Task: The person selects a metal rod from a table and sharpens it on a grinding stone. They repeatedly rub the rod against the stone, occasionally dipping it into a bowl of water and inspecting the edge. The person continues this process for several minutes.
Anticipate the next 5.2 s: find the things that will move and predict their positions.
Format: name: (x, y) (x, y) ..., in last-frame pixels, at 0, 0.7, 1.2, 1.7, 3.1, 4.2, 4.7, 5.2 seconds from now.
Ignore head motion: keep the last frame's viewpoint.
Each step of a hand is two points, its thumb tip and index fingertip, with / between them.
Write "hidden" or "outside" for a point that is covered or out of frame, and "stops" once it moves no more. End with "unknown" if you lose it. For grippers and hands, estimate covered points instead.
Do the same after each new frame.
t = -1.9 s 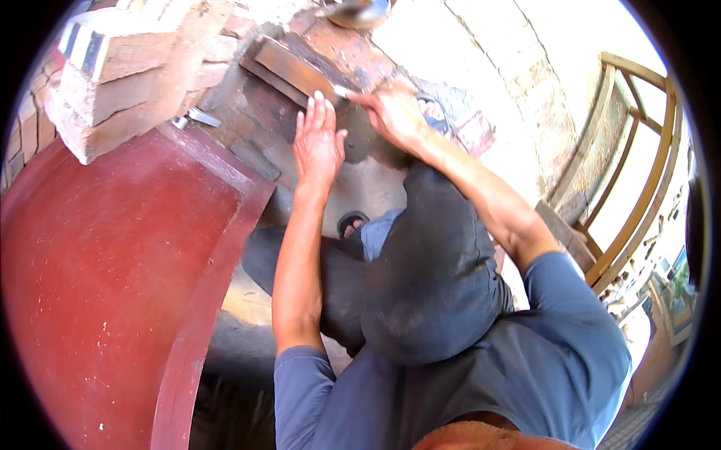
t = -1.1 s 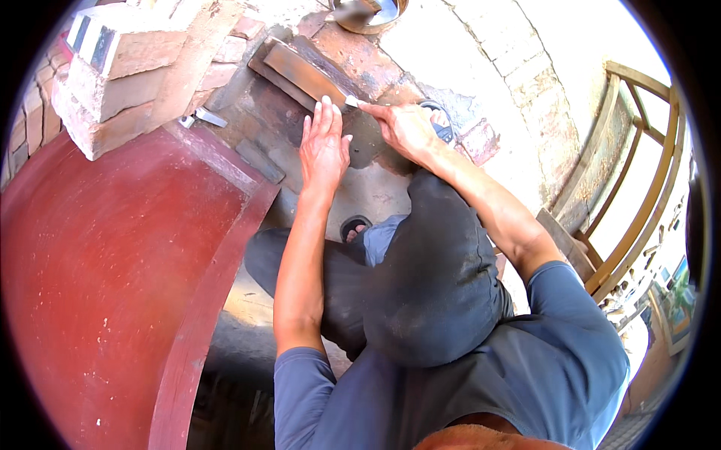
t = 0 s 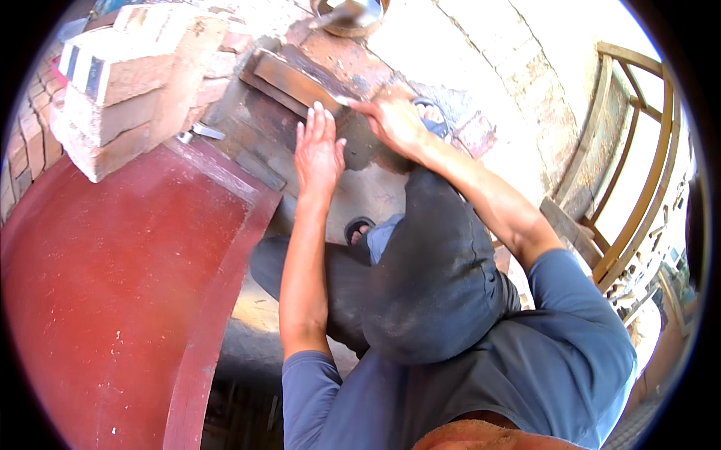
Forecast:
small brush with gray handle: (335, 16) (335, 16) (335, 16) (340, 17) (317, 67) (333, 16) stops
left hand: (342, 141)/(330, 113) (339, 141)/(325, 113) (314, 45)/(289, 38) (332, 30)/(321, 23) (279, 104)/(275, 96) (307, 65)/(282, 56) (342, 143)/(321, 109) (343, 141)/(326, 109)
right hand: (372, 117)/(354, 103) (371, 118)/(351, 103) (377, 122)/(354, 105) (374, 120)/(353, 104) (364, 114)/(342, 100) (381, 128)/(358, 111) (368, 113)/(347, 95) (372, 112)/(354, 99)

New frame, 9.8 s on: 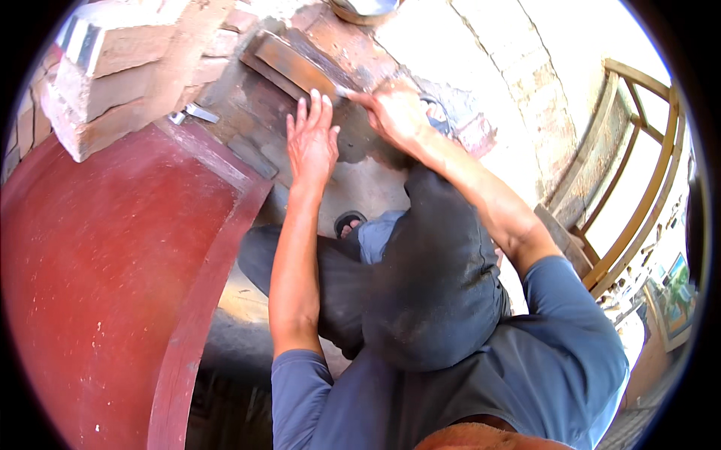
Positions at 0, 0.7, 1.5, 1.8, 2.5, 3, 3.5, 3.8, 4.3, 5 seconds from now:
metal gouge rod with flared tip: (351, 94) (344, 90) (348, 90) (343, 88) (354, 94) (349, 89) (347, 86) (348, 83) (539, 158) (385, 333)
left hand: (335, 128)/(328, 97) (333, 126)/(326, 96) (333, 125)/(326, 95) (333, 126)/(326, 97) (333, 129)/(328, 99) (332, 125)/(326, 96) (331, 122)/(324, 94) (331, 125)/(324, 96) (336, 166)/(316, 137) (401, 332)/(404, 315)
right hand: (371, 106)/(350, 90) (368, 102)/(349, 89) (369, 105)/(348, 89) (368, 103)/(347, 88) (376, 110)/(359, 97) (369, 102)/(352, 89) (369, 104)/(353, 91) (369, 100)/(350, 85) (547, 120)/(532, 111) (389, 357)/(361, 343)

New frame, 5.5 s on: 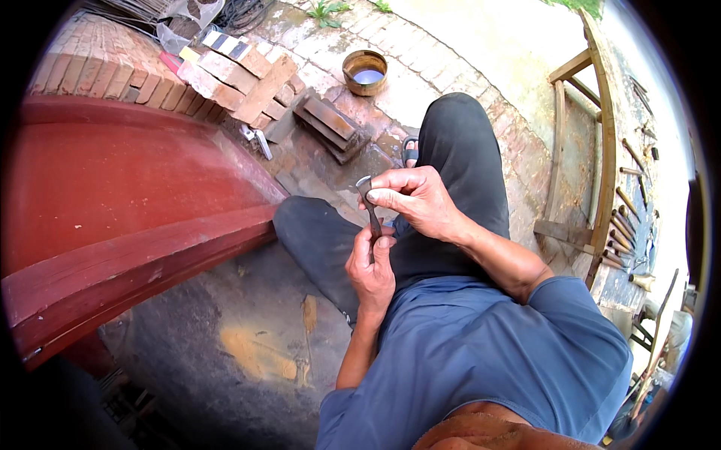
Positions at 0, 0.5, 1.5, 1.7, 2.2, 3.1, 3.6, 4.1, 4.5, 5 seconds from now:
metal gouge rod with flared tip: (374, 220) (371, 230) (370, 244) (370, 240) (371, 241) (363, 238) (359, 246) stops
left hand: (382, 234)/(380, 223) (369, 237)/(364, 225) (370, 249)/(361, 235) (371, 250)/(366, 236) (374, 249)/(372, 234) (358, 253)/(351, 242) (351, 257)/(343, 249) stops
right hand: (371, 195)/(363, 199) (384, 221)/(376, 218) (383, 244)/(371, 235) (380, 239)/(368, 229) (379, 227)/(366, 216) (390, 210)/(379, 199) (386, 218)/(382, 209) (391, 195)/(387, 209) stops

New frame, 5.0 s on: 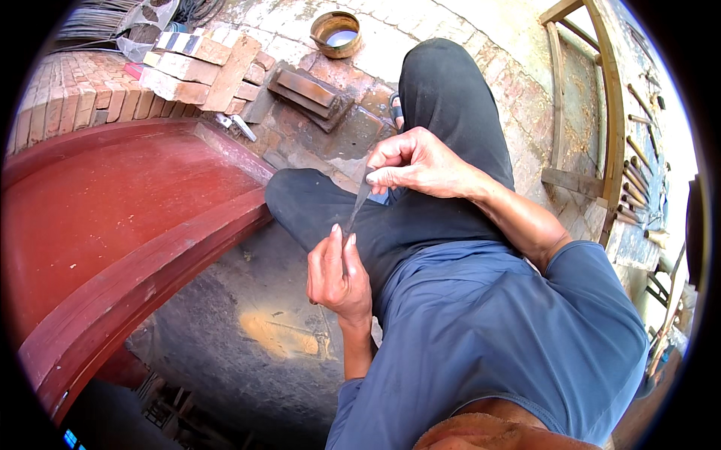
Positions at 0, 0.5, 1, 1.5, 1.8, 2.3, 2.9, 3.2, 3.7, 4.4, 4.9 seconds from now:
metal gouge rod with flared tip: (349, 227) (345, 219) (352, 203) (339, 214) (333, 202) (336, 214) (373, 241) (355, 229) (388, 89) (347, 98) (345, 99)
left hand: (345, 238)/(335, 226) (349, 235)/(341, 222) (336, 221)/(327, 210) (354, 230)/(343, 228) (375, 240)/(368, 236) (378, 245)/(374, 244) (359, 211)/(343, 204) (348, 211)/(332, 204) (292, 144)/(295, 130) (343, 129)/(324, 112) (348, 133)/(330, 112)
right hand: (369, 166)/(373, 184) (369, 187)/(348, 175) (348, 203)/(359, 205) (351, 218)/(334, 208) (353, 216)/(337, 209) (356, 221)/(341, 216) (373, 236)/(369, 251) (360, 232)/(353, 246) (385, 100)/(351, 52) (363, 102)/(349, 98) (361, 105)/(347, 100)

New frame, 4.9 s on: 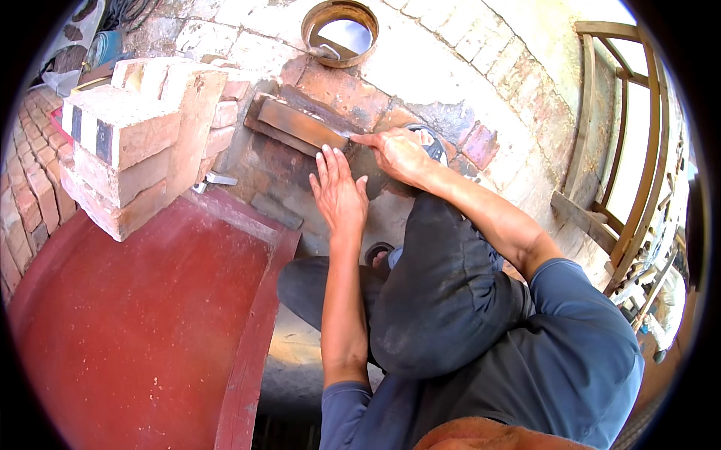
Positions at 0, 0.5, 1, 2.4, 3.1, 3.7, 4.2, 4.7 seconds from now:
small brush with gray handle: (322, 51) (322, 51) (322, 51) (307, 85) (320, 162) (320, 51) (322, 55) (324, 58)
left hand: (361, 179)/(334, 151) (355, 181)/(333, 150) (354, 181)/(332, 149) (298, 113)/(290, 97) (320, 205)/(323, 189) (304, 69)/(294, 60) (344, 178)/(324, 150) (351, 179)/(331, 149)
right hand: (380, 149)/(359, 137) (373, 146)/(351, 135) (368, 147)/(345, 133) (367, 152)/(344, 136) (363, 150)/(344, 138) (370, 156)/(346, 138) (367, 148)/(344, 133) (375, 148)/(355, 135)

